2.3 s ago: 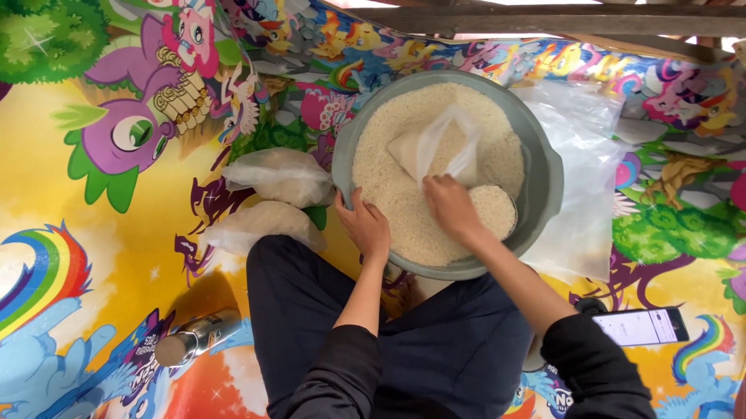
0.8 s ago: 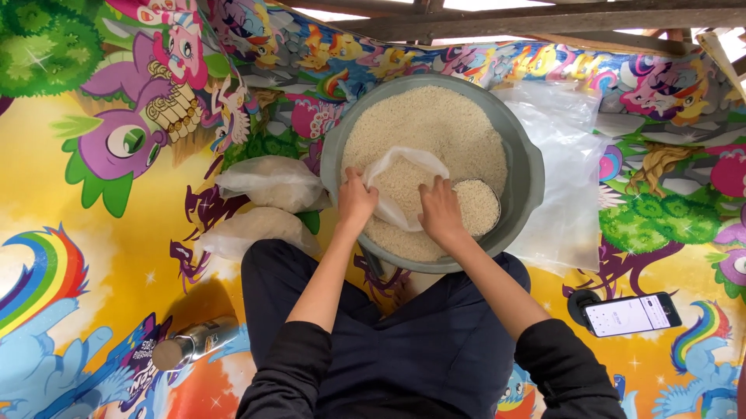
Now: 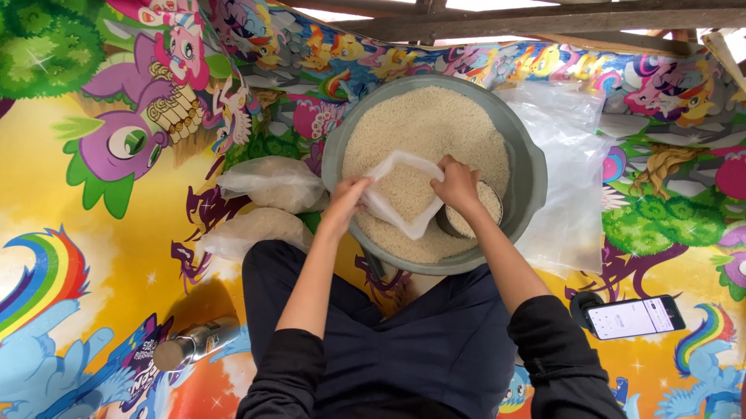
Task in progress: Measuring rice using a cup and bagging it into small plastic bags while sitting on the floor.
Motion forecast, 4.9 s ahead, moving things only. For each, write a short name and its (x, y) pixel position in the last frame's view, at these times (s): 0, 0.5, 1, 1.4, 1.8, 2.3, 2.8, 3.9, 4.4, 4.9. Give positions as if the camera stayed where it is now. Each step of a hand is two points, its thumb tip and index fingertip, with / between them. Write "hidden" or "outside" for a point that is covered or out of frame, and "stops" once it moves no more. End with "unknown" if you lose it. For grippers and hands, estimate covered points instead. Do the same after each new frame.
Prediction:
metal measuring cup: (478, 209) (478, 209) (478, 209) (478, 209) (478, 209) (478, 209) (478, 209) (466, 201) (486, 192) (506, 209)
left hand: (373, 175)/(364, 179) (355, 177)/(348, 178) (351, 201)/(347, 203) (389, 191)/(391, 181) (383, 224)/(397, 158) (386, 221)/(372, 207) (378, 200)/(383, 197) (338, 217)/(326, 205) (349, 284)/(349, 271) (477, 267)/(451, 244)
right hand: (433, 182)/(439, 172) (443, 179)/(448, 174) (445, 196)/(453, 189) (422, 183)/(420, 178) (428, 222)/(421, 173) (426, 217)/(441, 201) (465, 179)/(460, 170) (439, 226)/(482, 179) (468, 210)/(512, 159) (495, 233)/(540, 159)

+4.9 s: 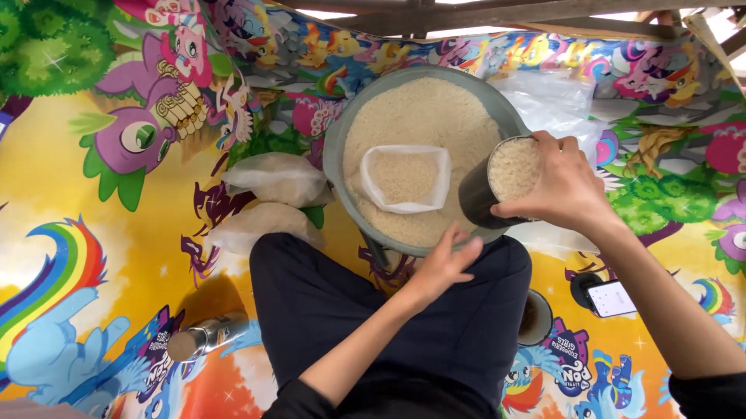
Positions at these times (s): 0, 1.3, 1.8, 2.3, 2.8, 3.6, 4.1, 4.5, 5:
metal measuring cup: (505, 179) (503, 178) (494, 168) (479, 172) (478, 171) (494, 176) (476, 155) (498, 163) (503, 172)
left hand: (481, 241)/(456, 225) (455, 190)/(454, 200) (454, 186)/(447, 191) (471, 199)/(435, 195) (406, 158)/(405, 175) (431, 169)/(436, 163) (413, 152)/(424, 159) (436, 163)/(432, 155) (443, 174)/(431, 165)
right hand: (497, 210)/(537, 138) (529, 138)/(485, 162) (546, 183)/(478, 180) (506, 186)/(468, 181) (512, 171)/(471, 175) (542, 151)/(484, 169) (513, 164)/(476, 187) (536, 152)/(478, 168) (549, 166)/(491, 171)

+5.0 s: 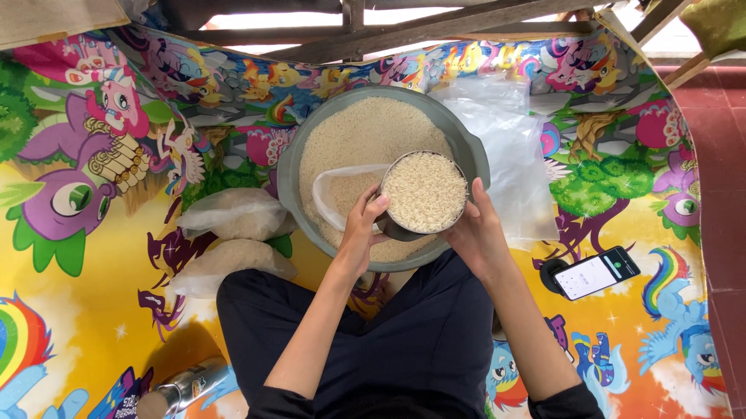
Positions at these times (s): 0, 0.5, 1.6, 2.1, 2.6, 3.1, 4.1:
open clear plastic bag of rice: (343, 194) (343, 194) (360, 203) stops
metal measuring cup: (423, 196) (425, 204) (440, 180) (429, 184) (423, 184) (423, 184) (422, 177)
left hand: (387, 195)/(380, 184) (391, 201)/(384, 196) (374, 240)/(375, 237) (334, 252)/(332, 244) (381, 272)/(334, 228) (383, 272)/(339, 229) (384, 272)/(341, 230)
right hand: (484, 175)/(436, 184) (463, 183)/(437, 185) (470, 161)/(460, 171) (449, 159)/(453, 168) (436, 162)/(446, 167) (431, 161)/(454, 166) (418, 151)/(461, 151)

